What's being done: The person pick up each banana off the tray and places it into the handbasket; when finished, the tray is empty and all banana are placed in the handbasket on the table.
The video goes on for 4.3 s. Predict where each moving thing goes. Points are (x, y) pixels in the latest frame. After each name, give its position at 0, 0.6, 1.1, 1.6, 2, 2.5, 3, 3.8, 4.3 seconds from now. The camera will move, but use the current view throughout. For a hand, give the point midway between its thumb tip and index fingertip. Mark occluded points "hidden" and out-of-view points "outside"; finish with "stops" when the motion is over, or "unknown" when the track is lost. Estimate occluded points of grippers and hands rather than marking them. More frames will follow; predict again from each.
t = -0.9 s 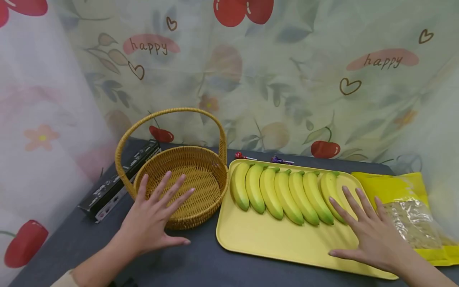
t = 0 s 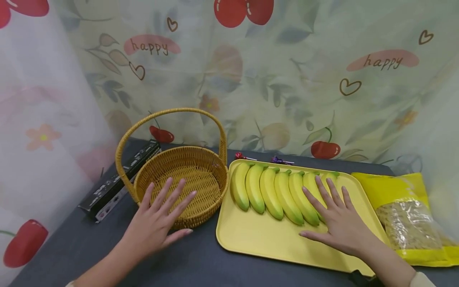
yellow banana: (238, 187) (238, 187) (238, 187) (238, 187) (238, 187) (236, 184) (234, 181) (234, 180) (235, 173)
left hand: (195, 210) (147, 191) (139, 178) (147, 182) (148, 186) stops
right hand: (300, 208) (272, 187) (251, 177) (239, 165) (237, 166) (234, 175) (232, 177) (232, 177) (236, 172)

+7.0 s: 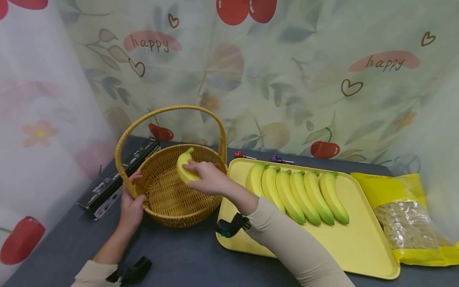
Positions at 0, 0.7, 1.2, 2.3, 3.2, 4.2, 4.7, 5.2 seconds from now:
yellow banana: (184, 171) (165, 181) (161, 189) (154, 196) (155, 199) stops
right hand: (187, 173) (168, 179) (162, 185) (155, 193) (166, 192) (201, 184) (237, 179) (243, 176)

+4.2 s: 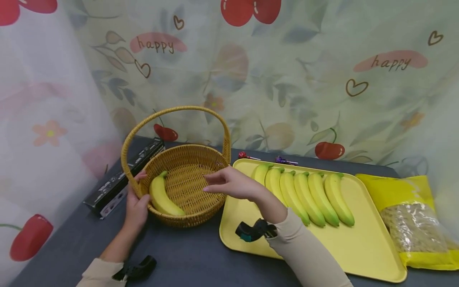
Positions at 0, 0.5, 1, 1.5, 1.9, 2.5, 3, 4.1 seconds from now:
yellow banana: (259, 176) (259, 176) (259, 176) (251, 188) (249, 185) (249, 183) (247, 183) (247, 177)
right hand: (205, 183) (240, 179) (246, 176) (245, 183) (247, 184) (245, 184) (244, 183) (251, 181)

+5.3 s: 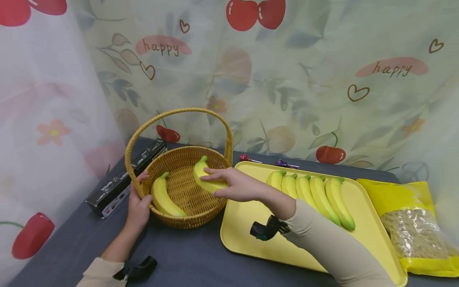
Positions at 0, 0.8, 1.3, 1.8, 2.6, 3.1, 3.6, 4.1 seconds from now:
yellow banana: (206, 179) (176, 181) (176, 185) (176, 191) (176, 195) stops
right hand: (209, 185) (178, 179) (176, 181) (175, 189) (182, 195) (183, 194) (185, 187) (203, 180)

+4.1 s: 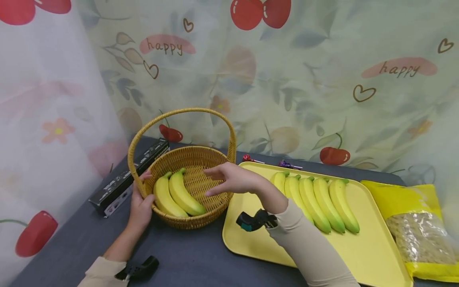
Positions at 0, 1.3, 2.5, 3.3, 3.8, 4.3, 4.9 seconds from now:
yellow banana: (278, 183) (278, 183) (273, 198) (266, 195) stops
right hand: (206, 180) (271, 176) (269, 188) (261, 192) stops

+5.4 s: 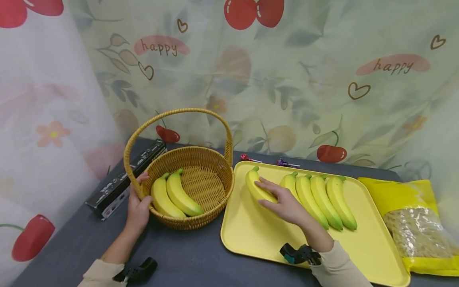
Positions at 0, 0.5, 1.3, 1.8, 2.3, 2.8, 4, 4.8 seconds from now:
yellow banana: (257, 191) (254, 188) (233, 192) (214, 178) (196, 177) (192, 182) (191, 189) (194, 191)
right hand: (255, 190) (252, 187) (233, 190) (213, 176) (194, 174) (187, 176) (196, 186) (199, 184)

